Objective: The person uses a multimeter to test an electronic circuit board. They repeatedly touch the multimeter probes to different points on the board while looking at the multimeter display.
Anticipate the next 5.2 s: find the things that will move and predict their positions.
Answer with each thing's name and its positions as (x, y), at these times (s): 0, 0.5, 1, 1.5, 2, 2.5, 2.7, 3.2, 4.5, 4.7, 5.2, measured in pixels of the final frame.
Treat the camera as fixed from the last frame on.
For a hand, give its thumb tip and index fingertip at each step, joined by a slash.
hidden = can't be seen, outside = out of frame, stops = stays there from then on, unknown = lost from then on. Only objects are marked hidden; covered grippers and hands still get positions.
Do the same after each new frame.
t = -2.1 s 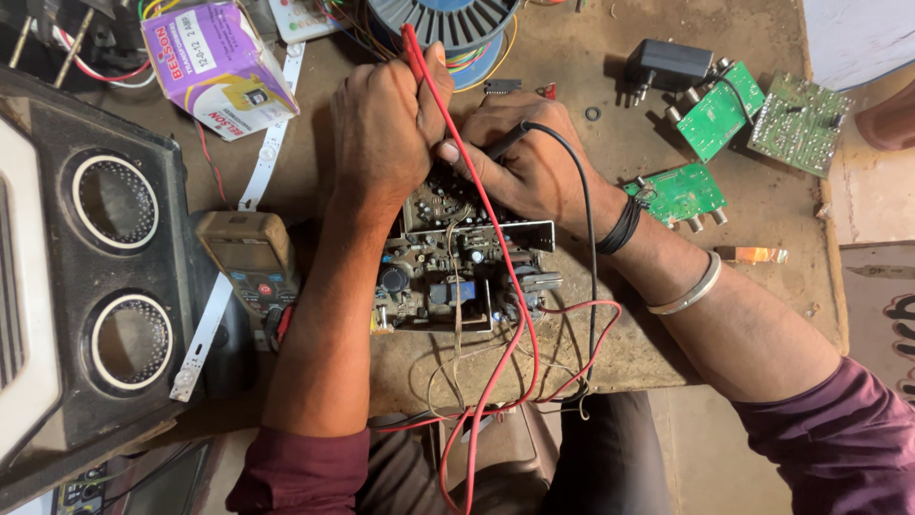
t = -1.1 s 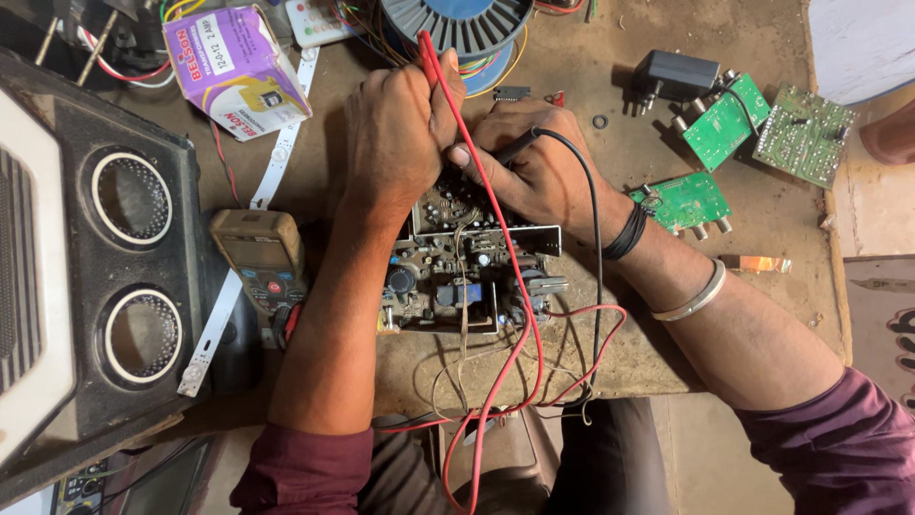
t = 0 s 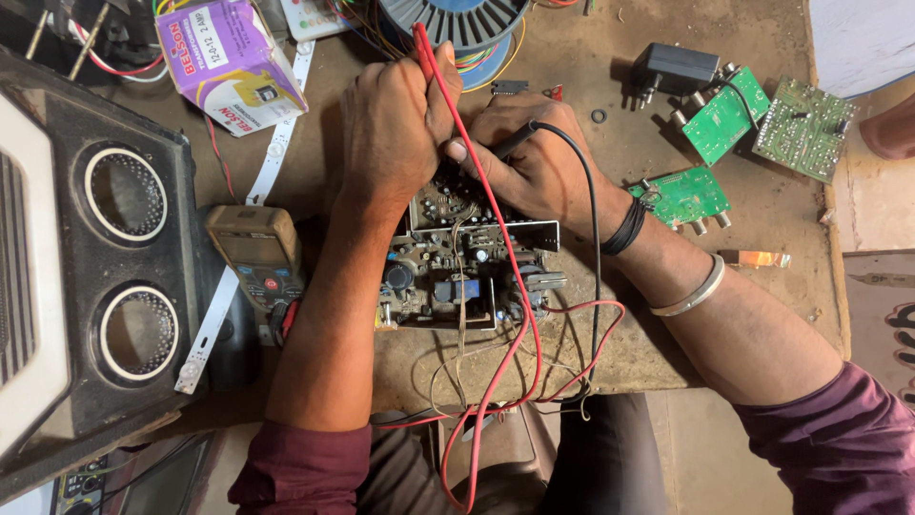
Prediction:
right hand: (453, 155)/(482, 159) (452, 155)/(482, 159) (452, 157)/(479, 158) (455, 156)/(481, 160) (452, 157)/(479, 158) (451, 156)/(480, 157) (451, 156)/(482, 156) (453, 155)/(480, 157) (453, 156)/(482, 160) (454, 157)/(480, 159) (469, 168)/(484, 159)

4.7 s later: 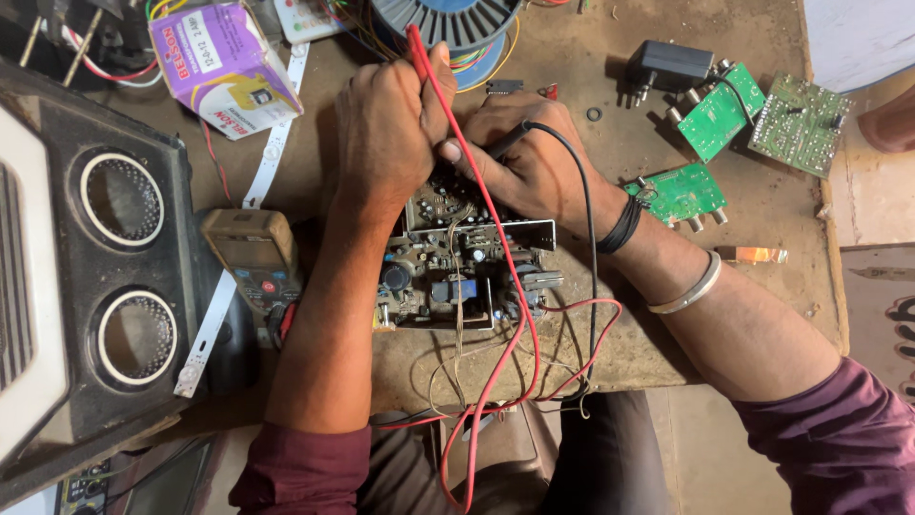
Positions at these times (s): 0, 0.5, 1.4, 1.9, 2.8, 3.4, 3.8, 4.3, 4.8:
red multimeter probe: (419, 57) (408, 69) (375, 123) (398, 115) (404, 80) (388, 85) (397, 121) (381, 86) (398, 122)
black multimeter probe: (505, 142) (505, 142) (474, 148) (485, 141) (485, 142) (477, 148) stops
left hand: (449, 53)/(428, 99) (454, 58)/(435, 110) (424, 106)/(419, 153) (423, 57)/(420, 116) (441, 60)/(428, 122) (433, 67)/(424, 124) (419, 63)/(413, 118) (425, 70)/(420, 124) (429, 66)/(424, 119)
right hand: (448, 158)/(475, 159) (463, 168)/(478, 159) (463, 186)/(460, 165) (464, 180)/(467, 176) (465, 179)/(468, 175) (461, 183)/(460, 177) (457, 183)/(458, 173) (463, 180)/(458, 169) (455, 184)/(460, 176)

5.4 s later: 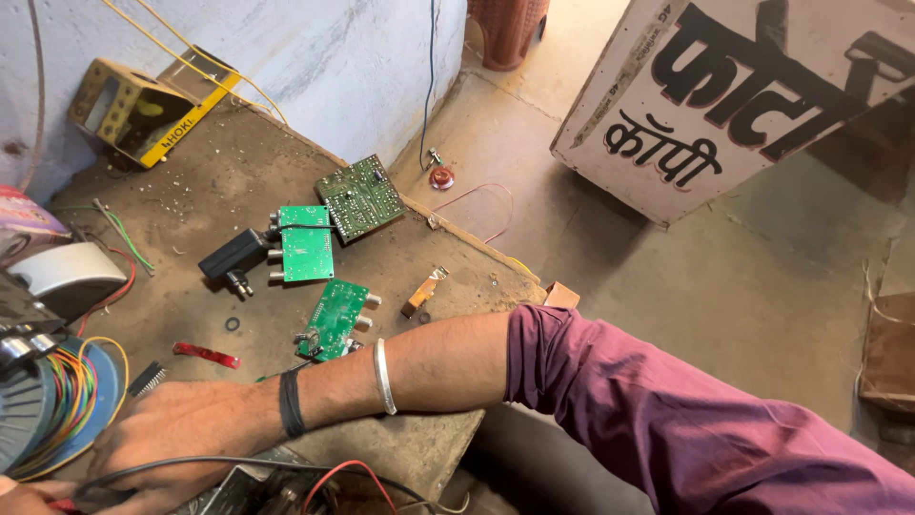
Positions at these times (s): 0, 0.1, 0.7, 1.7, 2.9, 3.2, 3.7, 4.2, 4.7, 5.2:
red multimeter probe: (61, 505) (59, 507) (52, 505) outside outside outside outside outside outside (33, 494)
black multimeter probe: (93, 494) (89, 494) (90, 492) (87, 494) (89, 496) (85, 497) (84, 498) (100, 488) (117, 478) (119, 482)
left hand: (54, 432)/(105, 452) (53, 434)/(105, 454) (69, 444)/(115, 469) outside/(62, 484) outside/(56, 508) outside/(52, 512) outside/(57, 508) (1, 483)/(66, 495) (17, 465)/(82, 486) (78, 485)/(73, 481)
right hand: outside/(93, 508) outside/(98, 508) outside/(120, 497) outside outside/(119, 507) outside/(114, 512) outside/(118, 510) outside/(121, 503) outside/(126, 494) outside/(44, 480)

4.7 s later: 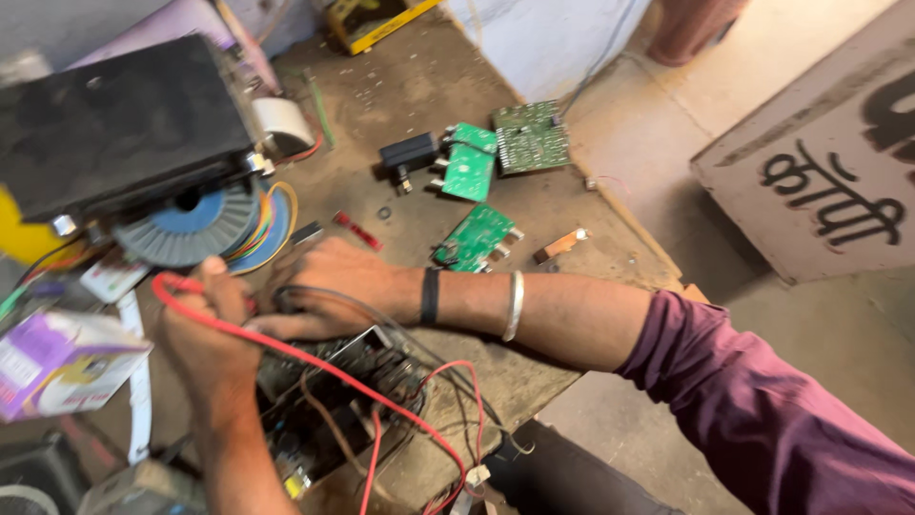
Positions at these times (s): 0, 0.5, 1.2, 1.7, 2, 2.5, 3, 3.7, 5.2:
red multimeter probe: (196, 288) (226, 287) (236, 312) (246, 320) (245, 319) (241, 315) (238, 306) (238, 308) (260, 307)
black multimeter probe: (286, 299) (294, 300) (294, 322) (305, 319) (304, 314) (302, 316) (298, 307) (301, 308) (310, 322)
left hand: (217, 262)/(246, 299) (256, 293)/(250, 290) (251, 320)/(249, 320) outside outside outside outside outside (280, 324)/(260, 298)
right hand: (262, 336)/(285, 315) (246, 325)/(246, 277) (237, 347)/(207, 322) (244, 339)/(236, 321) (244, 336)/(238, 319) (240, 335)/(237, 321) (239, 324)/(240, 309) (237, 326)/(233, 314) (251, 337)/(239, 320)

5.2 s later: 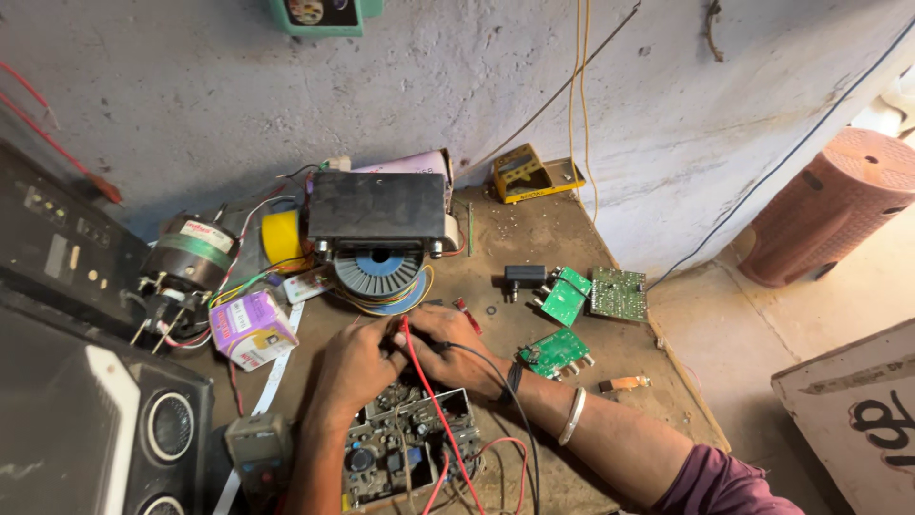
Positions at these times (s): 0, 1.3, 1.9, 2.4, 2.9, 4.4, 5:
red multimeter probe: (405, 326) (397, 329) (394, 327) (392, 319) (371, 308) (357, 314) (357, 315)
black multimeter probe: (437, 348) (443, 342) (441, 339) (443, 329) (436, 326) stops
left hand: (407, 346)/(401, 323) (401, 335)/(401, 329) (399, 338)/(396, 333) (408, 320)/(404, 309) (388, 316)/(374, 326) stops
right hand: (398, 342)/(394, 328) (411, 341)/(405, 328) (409, 338)/(402, 320) (409, 325)/(402, 311) (407, 311)/(409, 327) (401, 325)/(403, 329) (404, 328)/(403, 329)

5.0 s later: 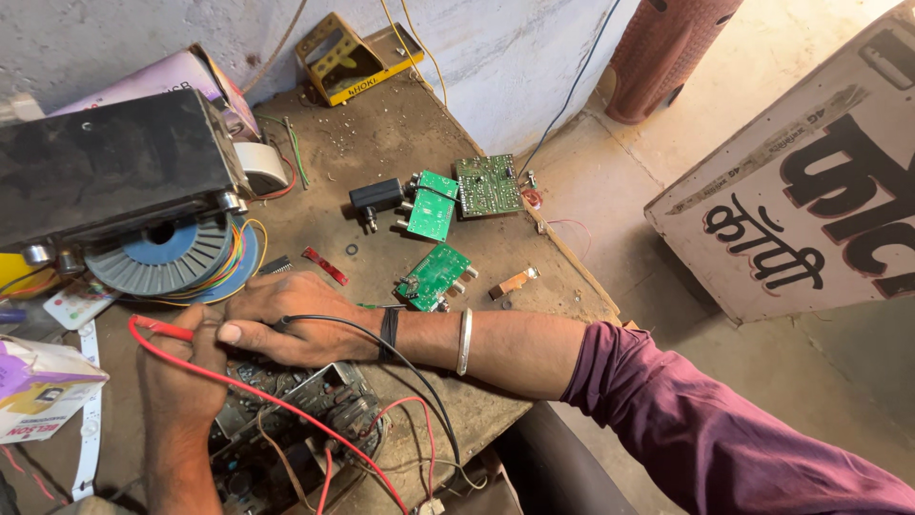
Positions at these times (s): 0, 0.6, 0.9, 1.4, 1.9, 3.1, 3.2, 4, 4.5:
red multimeter probe: (173, 332) (172, 332) (175, 332) (170, 330) (175, 318) (159, 308) (169, 305) (178, 297) (167, 301)
left hand: (213, 315)/(216, 336) (213, 313)/(216, 337) (213, 314)/(215, 335) (210, 316)/(211, 337) (215, 301)/(216, 326) (182, 297)/(188, 323) (187, 295)/(195, 318) (201, 293)/(198, 317) (192, 294)/(197, 321)
right hand: (231, 339)/(240, 334) (229, 342)/(238, 337) (227, 343)/(238, 336) (223, 343)/(234, 335) (216, 339)/(224, 332) (207, 320)/(243, 323) (205, 320)/(244, 322) (211, 317)/(249, 320) (204, 320)/(243, 322)

